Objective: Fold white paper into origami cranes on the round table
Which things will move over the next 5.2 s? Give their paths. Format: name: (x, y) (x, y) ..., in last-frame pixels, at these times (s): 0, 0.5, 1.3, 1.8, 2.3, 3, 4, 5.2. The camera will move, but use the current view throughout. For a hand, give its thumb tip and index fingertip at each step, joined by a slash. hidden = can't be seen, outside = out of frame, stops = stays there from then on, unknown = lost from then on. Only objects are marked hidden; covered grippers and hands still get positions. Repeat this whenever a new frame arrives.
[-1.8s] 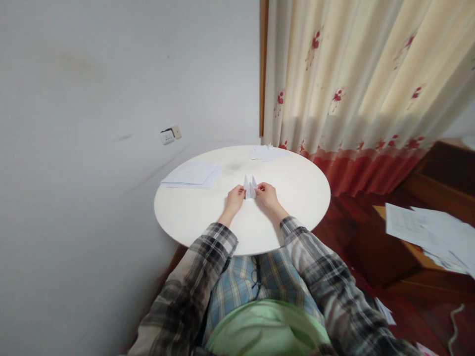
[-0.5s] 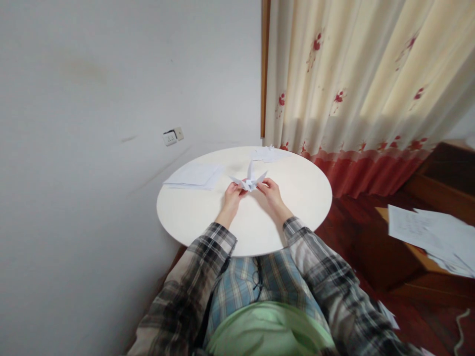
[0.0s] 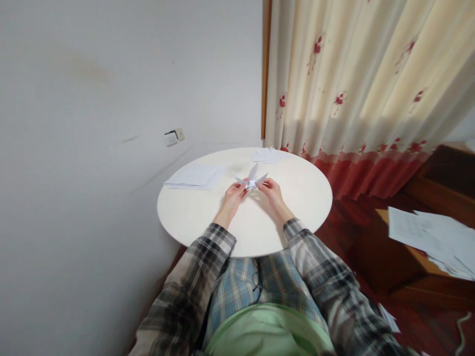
left hand: (246, 184)/(245, 183) (250, 189)/(247, 186) (249, 187)/(248, 185) (248, 188)/(247, 185) (247, 189)/(246, 184) (246, 188)/(245, 183) (251, 191)/(246, 190) (254, 190)/(250, 189)

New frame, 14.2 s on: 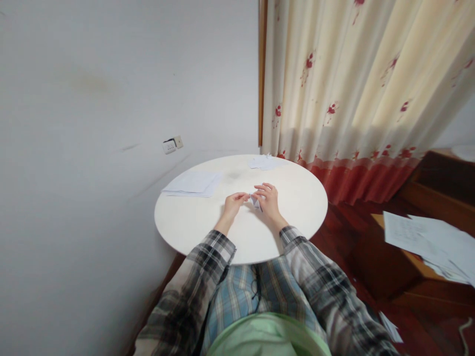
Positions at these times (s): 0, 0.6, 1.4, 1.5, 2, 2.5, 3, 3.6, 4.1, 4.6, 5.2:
left hand: (249, 196)/(249, 197) (249, 196)/(250, 196) (249, 197)/(250, 196) (249, 197)/(250, 196) (248, 194)/(248, 194) (243, 193)/(243, 193) (243, 192)/(242, 192) (241, 192)/(242, 192) (241, 192)/(242, 192) (245, 193)/(243, 189) (249, 195)/(248, 194)
right hand: (253, 195)/(253, 196) (254, 195)/(252, 197) (251, 196)/(250, 198) (251, 196)/(250, 198) (254, 195)/(252, 197) (266, 191)/(261, 186) (260, 193)/(257, 192) stops

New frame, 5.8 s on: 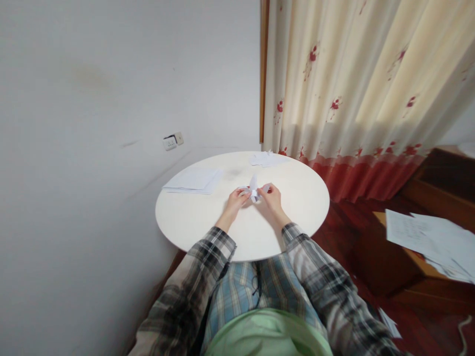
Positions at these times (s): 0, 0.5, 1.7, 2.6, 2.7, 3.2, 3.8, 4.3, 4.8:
left hand: (252, 193)/(249, 191) (250, 192)/(249, 191) (250, 195)/(250, 193) (254, 200)/(250, 190) (254, 200)/(249, 190) (256, 204)/(256, 197) (254, 203)/(254, 195) (249, 196)/(249, 190) (249, 196)/(251, 189)
right hand: (259, 189)/(262, 191) (258, 189)/(258, 191) (262, 185)/(261, 186) (262, 187)/(263, 188) (263, 186)/(263, 189) (271, 180)/(263, 183) (274, 180)/(261, 187) (272, 182)/(261, 186) (260, 192)/(259, 185)

